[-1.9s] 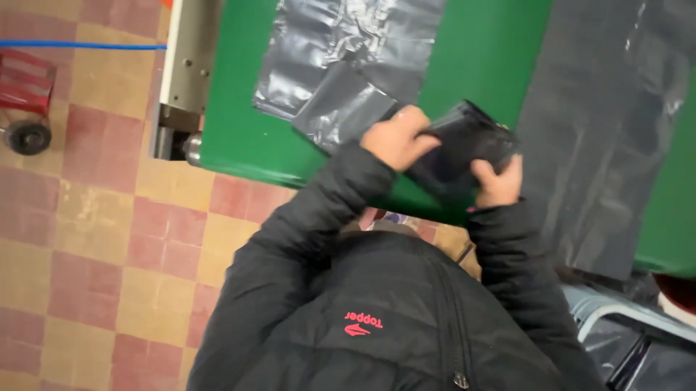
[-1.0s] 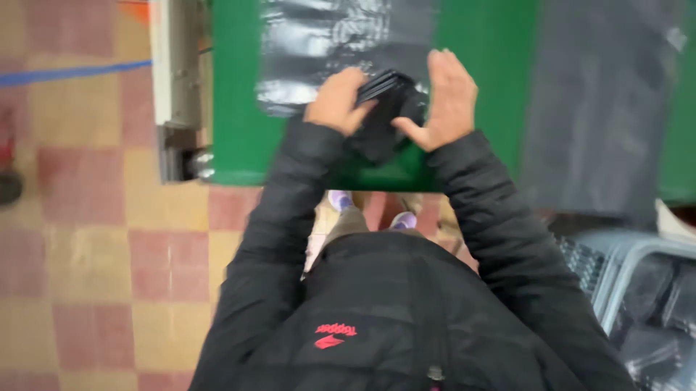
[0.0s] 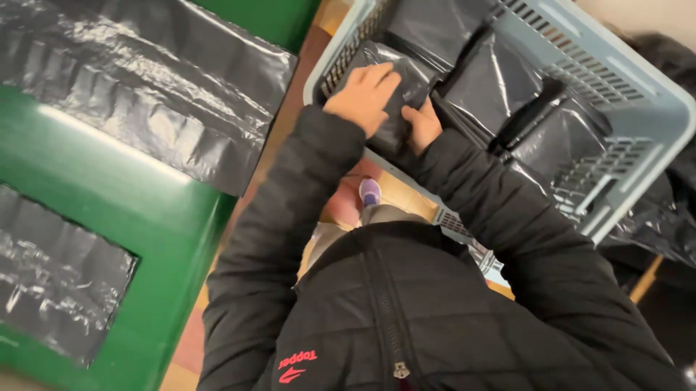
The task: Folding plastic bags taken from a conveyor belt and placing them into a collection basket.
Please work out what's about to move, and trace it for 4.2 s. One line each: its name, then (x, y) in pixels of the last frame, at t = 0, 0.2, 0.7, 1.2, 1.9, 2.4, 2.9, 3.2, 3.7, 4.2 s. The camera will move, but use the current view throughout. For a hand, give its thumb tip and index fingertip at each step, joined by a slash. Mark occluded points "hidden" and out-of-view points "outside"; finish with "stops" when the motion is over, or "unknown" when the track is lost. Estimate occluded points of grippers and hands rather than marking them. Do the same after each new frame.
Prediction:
folded black plastic bag bundle: (398, 91) (322, 78) (260, 140) stops
smooth dark gray plastic bag stack: (152, 81) (152, 81) (152, 81) (134, 288) (158, 301) (171, 274) (148, 325) (130, 318) (118, 310) (134, 276)
left hand: (384, 115)/(398, 77) (320, 103)/(316, 67) (222, 308)/(196, 306) (216, 344)/(214, 341) (151, 361)/(159, 364) (144, 336)/(119, 344) (126, 386)/(138, 342) (112, 380)/(106, 380) (155, 342)/(154, 336) (94, 331)/(107, 325)
right hand: (405, 106)/(410, 80) (343, 77)/(337, 78) (265, 270)/(243, 260) (237, 248)/(218, 257) (93, 276)/(88, 271) (129, 254)/(110, 247) (106, 328)/(101, 333) (134, 309)/(124, 318) (155, 340)/(127, 356) (151, 267)/(149, 266)

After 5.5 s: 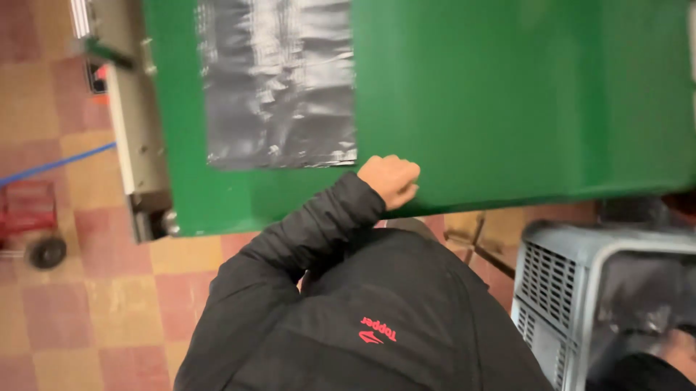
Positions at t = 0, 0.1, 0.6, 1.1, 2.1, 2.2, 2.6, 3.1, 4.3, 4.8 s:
wrinkled dark gray plastic bag: outside outside outside outside outside outside (219, 6) (175, 8) hidden hidden
left hand: (416, 188)/(408, 178) (361, 180)/(364, 160) (302, 157)/(283, 123) (292, 81)/(287, 63) (288, 119)/(290, 108) (292, 139)/(295, 127) (294, 175)/(298, 165) (263, 107)/(242, 81) outside outside
right hand: (672, 285)/(666, 286) (664, 254)/(659, 247) (334, 110)/(341, 114) (319, 142)/(321, 157) (332, 156)/(325, 148) (331, 156)/(324, 147) (336, 145)/(331, 151) (287, 143)/(275, 106) (77, 243)/(88, 239) (17, 208)/(33, 205)

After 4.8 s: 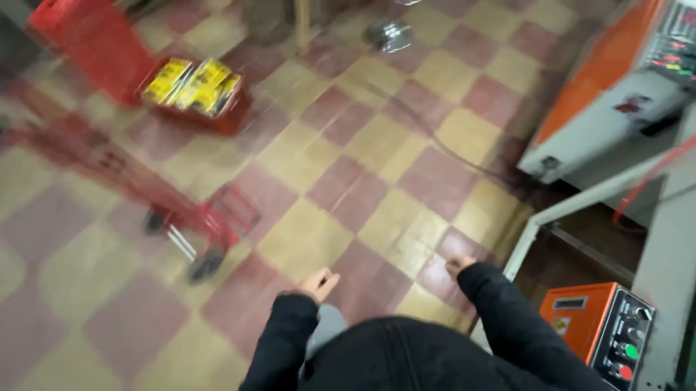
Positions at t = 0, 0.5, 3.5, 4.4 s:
left hand: (339, 276)/(333, 281) (470, 167)/(459, 169) outside outside
right hand: (447, 267)/(450, 268) (564, 306)/(564, 309) outside outside

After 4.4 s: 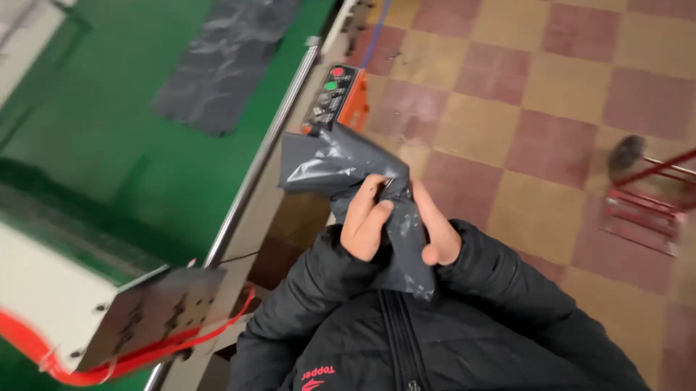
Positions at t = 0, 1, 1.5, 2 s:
crumpled dark gray plastic bag: (372, 190) (594, 137) (598, 39) (444, 63)
left hand: (384, 205)/(392, 180) (599, 154)/(617, 141) (585, 26)/outside (437, 64)/(417, 43)
right hand: (425, 266)/(389, 181) (622, 171)/(609, 138) (611, 65)/(595, 59) (518, 28)/(510, 26)

